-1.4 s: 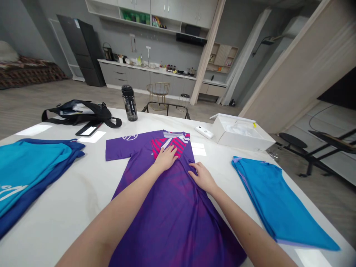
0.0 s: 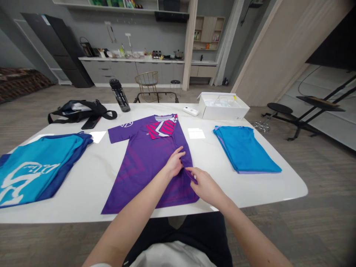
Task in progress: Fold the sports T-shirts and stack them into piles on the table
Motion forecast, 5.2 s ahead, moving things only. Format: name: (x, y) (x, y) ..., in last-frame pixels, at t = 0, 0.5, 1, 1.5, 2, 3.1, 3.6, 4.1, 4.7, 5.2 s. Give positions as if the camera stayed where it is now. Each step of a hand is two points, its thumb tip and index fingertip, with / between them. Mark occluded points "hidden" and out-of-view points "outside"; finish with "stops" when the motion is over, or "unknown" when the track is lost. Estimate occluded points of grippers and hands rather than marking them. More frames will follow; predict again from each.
left hand: (186, 153)/(183, 146) (188, 169)/(184, 167) (180, 176)/(179, 175) (180, 187)/(178, 181) (177, 187)/(176, 182) (161, 163)/(163, 162) (154, 126)/(153, 122) (153, 121)/(151, 123) (146, 122)/(146, 123) (147, 119)/(147, 118)
right hand: (195, 181)/(184, 170) (184, 190)/(178, 189) (187, 198)/(184, 188) (197, 198)/(191, 194) (192, 199)/(192, 190) (179, 170)/(178, 171) (175, 140)/(175, 136) stops

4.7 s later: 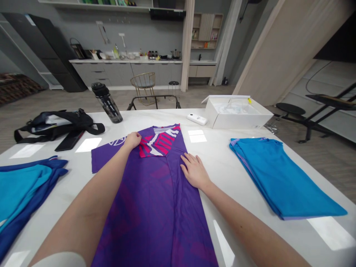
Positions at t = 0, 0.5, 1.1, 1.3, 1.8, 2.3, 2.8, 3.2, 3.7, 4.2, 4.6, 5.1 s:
purple sports T-shirt: (155, 189) (156, 188) (152, 192) (154, 195) (154, 196) (151, 196) (151, 193) (140, 196) (145, 194) (156, 188) (162, 184) (164, 184)
left hand: (142, 137)/(141, 138) (143, 134)/(142, 132) (145, 149)/(145, 142) (144, 155)/(148, 153) (145, 153)/(146, 153) (141, 155)/(140, 149) (98, 157)/(89, 155) (103, 149)/(104, 145) (126, 151)/(126, 138) (136, 149)/(139, 147) (153, 147)/(155, 146) (152, 153)/(157, 148)
right hand: (182, 165)/(181, 156) (182, 165)/(181, 156) (183, 165)/(181, 156) (183, 165)/(181, 156) (182, 166)/(181, 156) (180, 166)/(181, 157) (129, 163)/(128, 166) (98, 144)/(104, 149) (123, 140)/(124, 139) (145, 128)/(142, 131) (165, 128)/(159, 130) (174, 128)/(169, 131)

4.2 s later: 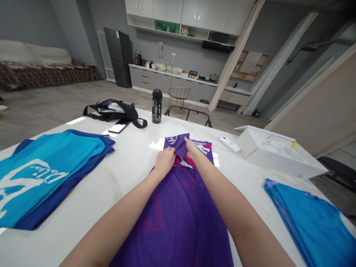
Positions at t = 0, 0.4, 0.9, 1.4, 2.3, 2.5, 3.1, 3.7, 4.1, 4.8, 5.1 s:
purple sports T-shirt: (181, 199) (187, 198) (188, 198) (189, 199) (186, 222) (185, 230) (188, 230) (196, 227) (197, 238) stops
left hand: (173, 154)/(175, 153) (189, 157)/(190, 157) (186, 163)/(190, 159) (187, 165)/(187, 165) (170, 189)/(173, 176) (161, 196)/(163, 186) (145, 232)/(144, 227) outside/(169, 257) outside outside outside
right hand: (184, 137)/(180, 139) (202, 143)/(196, 144) (209, 146)/(203, 147) (209, 152)/(213, 148) (184, 191)/(181, 181) (178, 195)/(174, 191) (170, 187)/(174, 191) (161, 235)/(169, 230) outside outside outside

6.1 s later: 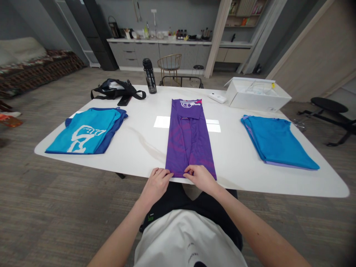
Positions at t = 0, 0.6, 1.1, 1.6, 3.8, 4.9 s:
purple sports T-shirt: (189, 136) (190, 137) (190, 138) (190, 138) (192, 125) (188, 118)
left hand: (167, 178)/(174, 175) (179, 179)/(183, 169) (184, 140)/(181, 132) (187, 151)/(185, 141) (186, 137)/(190, 140) (178, 99)/(180, 97)
right hand: (185, 174)/(185, 174) (187, 181)/(183, 174) (194, 137)/(198, 130) (193, 150)/(196, 141) (204, 143)/(196, 144) (194, 99)/(192, 98)

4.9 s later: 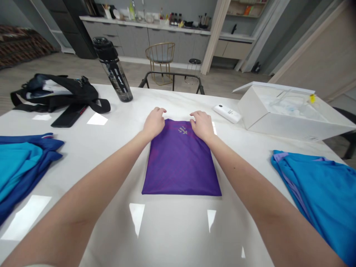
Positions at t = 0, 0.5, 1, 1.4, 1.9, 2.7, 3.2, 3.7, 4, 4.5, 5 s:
purple sports T-shirt: (181, 156) (182, 156) (182, 159) (182, 159) (182, 159) (182, 159) (182, 159) (182, 159) (182, 159) (183, 157) (191, 167)
left hand: (163, 118)/(168, 113) (174, 128)/(171, 120) (180, 142)/(180, 132) (177, 148)/(177, 137) (182, 166)/(181, 152) (182, 196)/(180, 175) (160, 210)/(152, 184) (162, 144)/(163, 132) (163, 128)/(158, 117) (165, 123)/(162, 125) (161, 124)/(165, 125)
right hand: (192, 120)/(189, 116) (191, 129)/(195, 122) (182, 143)/(185, 133) (195, 147)/(200, 135) (185, 164)/(188, 150) (188, 194)/(189, 173) (212, 206)/(217, 183) (201, 145)/(205, 133) (201, 130)/(208, 126) (200, 127)/(201, 125) (229, 133)/(220, 133)

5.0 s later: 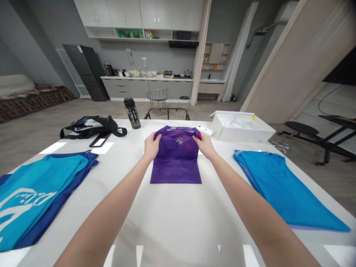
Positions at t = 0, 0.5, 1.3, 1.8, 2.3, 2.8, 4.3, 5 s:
purple sports T-shirt: (176, 154) (221, 181) (319, 209) (274, 189) (271, 193) (284, 188) stops
turquoise T-shirt with white print: (32, 193) (32, 193) hidden hidden hidden hidden (55, 184) (113, 175)
left hand: (160, 134)/(162, 135) (190, 143)/(191, 137) (271, 164)/(272, 163) (242, 153)/(239, 150) (254, 164)/(248, 157) (248, 188)/(253, 176) (32, 204)/(37, 204) (101, 200)/(106, 185)
right hand: (193, 136)/(191, 137) (255, 146)/(242, 142) (342, 167)/(331, 164) (278, 157)/(279, 155) (265, 163)/(260, 158) (282, 184)/(274, 174) (55, 202)/(51, 203) (112, 186)/(112, 186)

